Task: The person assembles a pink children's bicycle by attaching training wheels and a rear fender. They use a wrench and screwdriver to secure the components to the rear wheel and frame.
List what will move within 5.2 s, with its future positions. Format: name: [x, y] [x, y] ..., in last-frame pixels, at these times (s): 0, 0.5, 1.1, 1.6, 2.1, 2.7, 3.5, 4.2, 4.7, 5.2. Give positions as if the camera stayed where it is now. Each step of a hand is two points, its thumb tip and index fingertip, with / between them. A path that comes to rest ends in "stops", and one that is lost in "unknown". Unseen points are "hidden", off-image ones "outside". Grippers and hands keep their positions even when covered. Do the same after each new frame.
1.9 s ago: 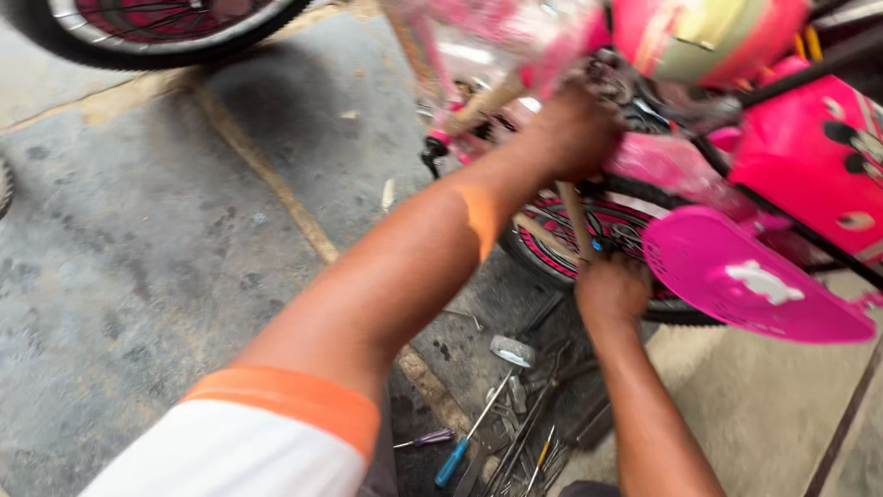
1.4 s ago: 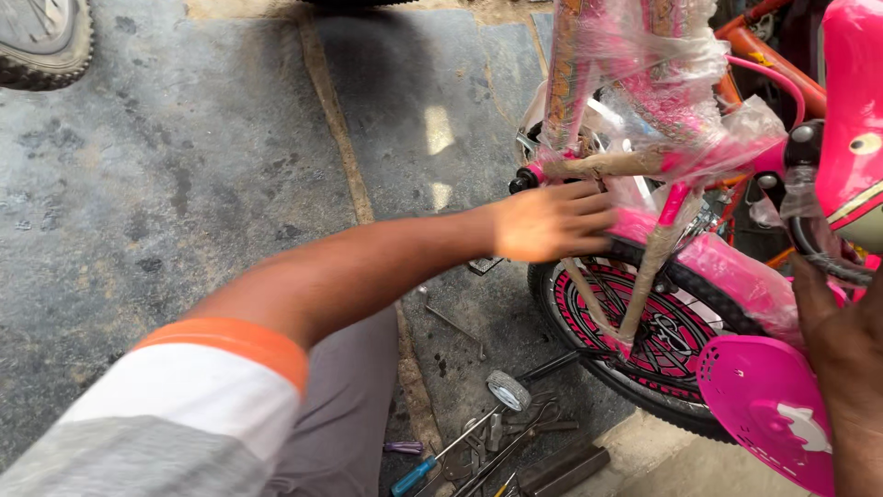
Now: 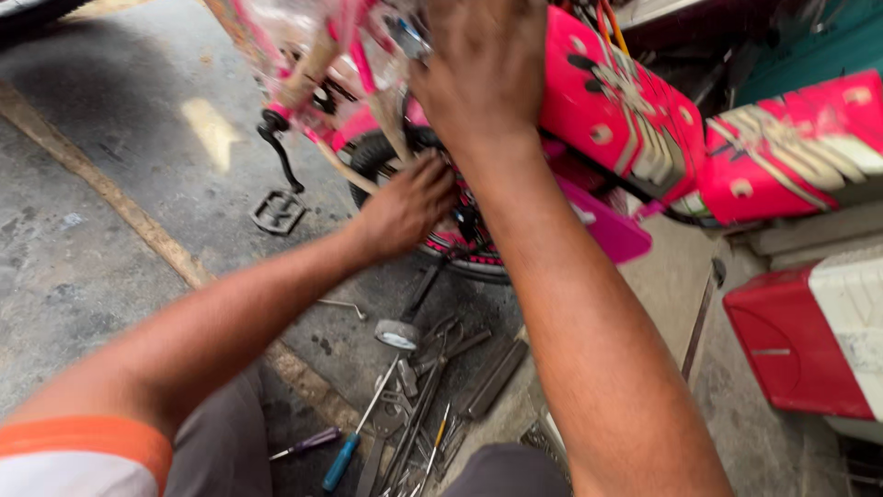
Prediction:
pink children's bicycle: [414, 110] [418, 113] [436, 117] [437, 125] [429, 131] stops
training wheel with black bracket: [410, 312] [410, 312] [410, 312] [410, 312] [410, 312] [374, 350] [335, 372] stops
silver offset ring wrench: [334, 304] [334, 304] [334, 304] [334, 304] [334, 304] [334, 304] [334, 304] [334, 304] [404, 309] [470, 314]
small silver axle washer: hidden hidden hidden hidden hidden hidden [414, 315] [387, 354] stops
left hand: [433, 219]/[444, 194] [414, 199]/[408, 194] [424, 237]/[449, 172] [413, 199]/[419, 187] [421, 200]/[426, 203] [415, 181]/[427, 191] stops
right hand: [406, 46]/outside [472, 268]/[485, 251] [442, 214]/[440, 206] [489, 251]/[487, 252] [446, 285]/[463, 275] [385, 290]/[402, 302] [430, 292]/[422, 295] [453, 253]/[445, 257] [307, 308]/[308, 300] [457, 315]/[463, 312]

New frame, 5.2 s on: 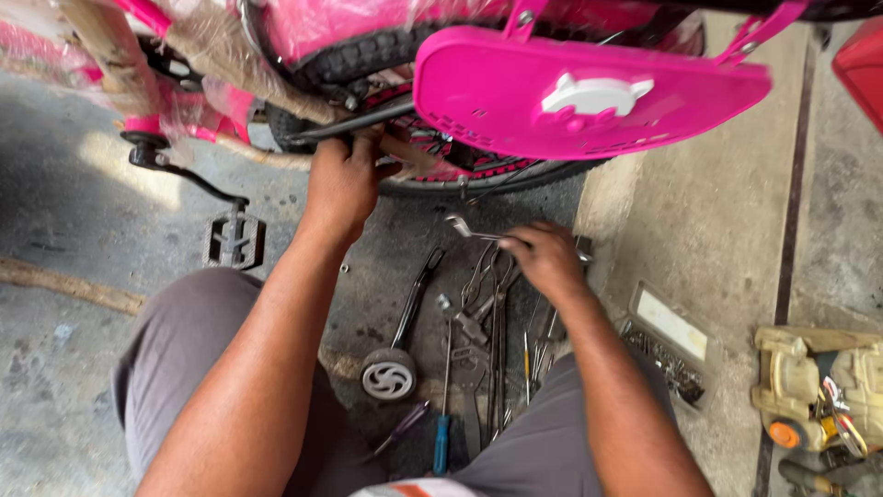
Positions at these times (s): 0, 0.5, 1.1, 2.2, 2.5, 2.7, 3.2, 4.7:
pink children's bicycle: [352, 34] [340, 33] [342, 33] [344, 28] [344, 17] [350, 33] [380, 34] [368, 39]
silver offset ring wrench: [513, 240] [525, 226] [527, 226] [510, 219] [514, 219] [523, 207] [571, 212] [546, 235]
left hand: [374, 119]/[391, 123] [369, 114]/[386, 115] [370, 118]/[389, 123] [372, 118]/[389, 123] [371, 120]/[385, 128] [379, 135]/[389, 138] [391, 132]/[404, 133] [392, 133]/[409, 140]
right hand: [500, 243]/[506, 236] [513, 223]/[519, 217] [516, 226]/[520, 220] [493, 216]/[501, 214] [496, 216]/[501, 217] [515, 212]/[522, 204] [544, 213]/[536, 197] [488, 238]/[494, 223]

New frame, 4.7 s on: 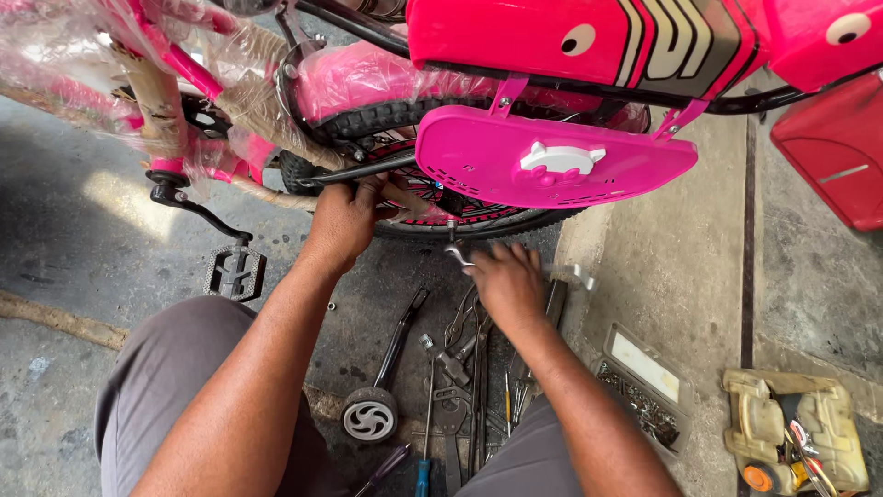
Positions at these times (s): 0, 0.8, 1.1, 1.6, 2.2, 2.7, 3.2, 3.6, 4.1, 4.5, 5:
pink children's bicycle: [362, 86] [357, 89] [364, 92] [368, 91] [359, 95] [360, 94] [368, 93] [377, 94] stops
silver offset ring wrench: [521, 268] [452, 270] [444, 264] [447, 260] [471, 256] [488, 265] [523, 240] [445, 328] stops
left hand: [379, 169]/[395, 176] [379, 169]/[395, 177] [384, 210]/[377, 222] [310, 198]/[261, 116] [314, 194]/[270, 124] [310, 190]/[276, 119] [318, 185]/[281, 121] [317, 190]/[273, 118] [315, 187]/[275, 120] [324, 193]/[283, 121] [327, 200]/[285, 117]
right hand: [468, 272]/[474, 258] [450, 260]/[443, 264] [446, 251]/[439, 255] [446, 252]/[441, 257] [455, 249]/[462, 247] [469, 259]/[475, 251] [475, 262]/[483, 249] [477, 235]/[461, 238] [445, 228]/[448, 232] [470, 228]/[465, 236] [498, 215]/[455, 241]

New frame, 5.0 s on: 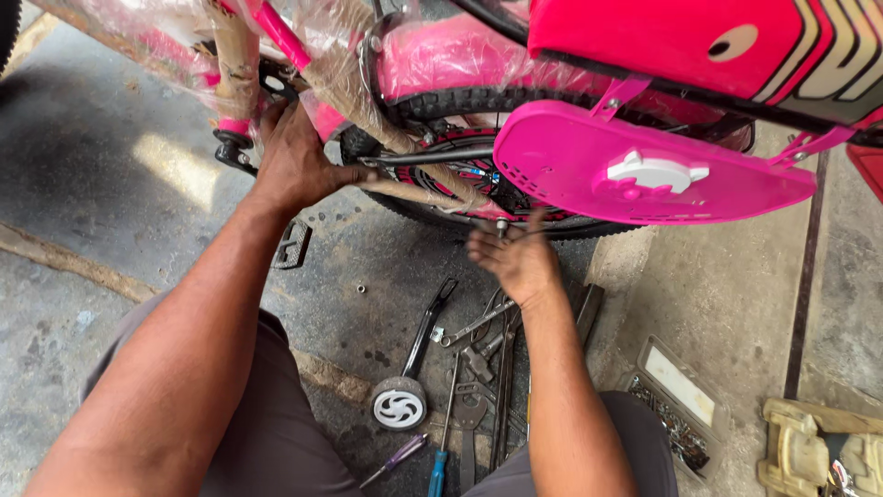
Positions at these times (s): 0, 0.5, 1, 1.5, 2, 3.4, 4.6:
pink children's bicycle: [444, 72] [445, 72] [449, 75] [446, 74] [477, 79] [445, 69] [477, 71]
left hand: [374, 182]/[340, 91] [288, 107]/[302, 111] [297, 128]/[331, 108] [287, 123]/[321, 102] [281, 124]/[322, 114] [296, 112]/[316, 130] [307, 113]/[330, 128]
right hand: [547, 213]/[497, 236] [520, 223]/[486, 234] [513, 216]/[485, 235] [507, 225]/[498, 233] [520, 222]/[515, 228] [555, 226]/[505, 238] [510, 231]/[503, 240]

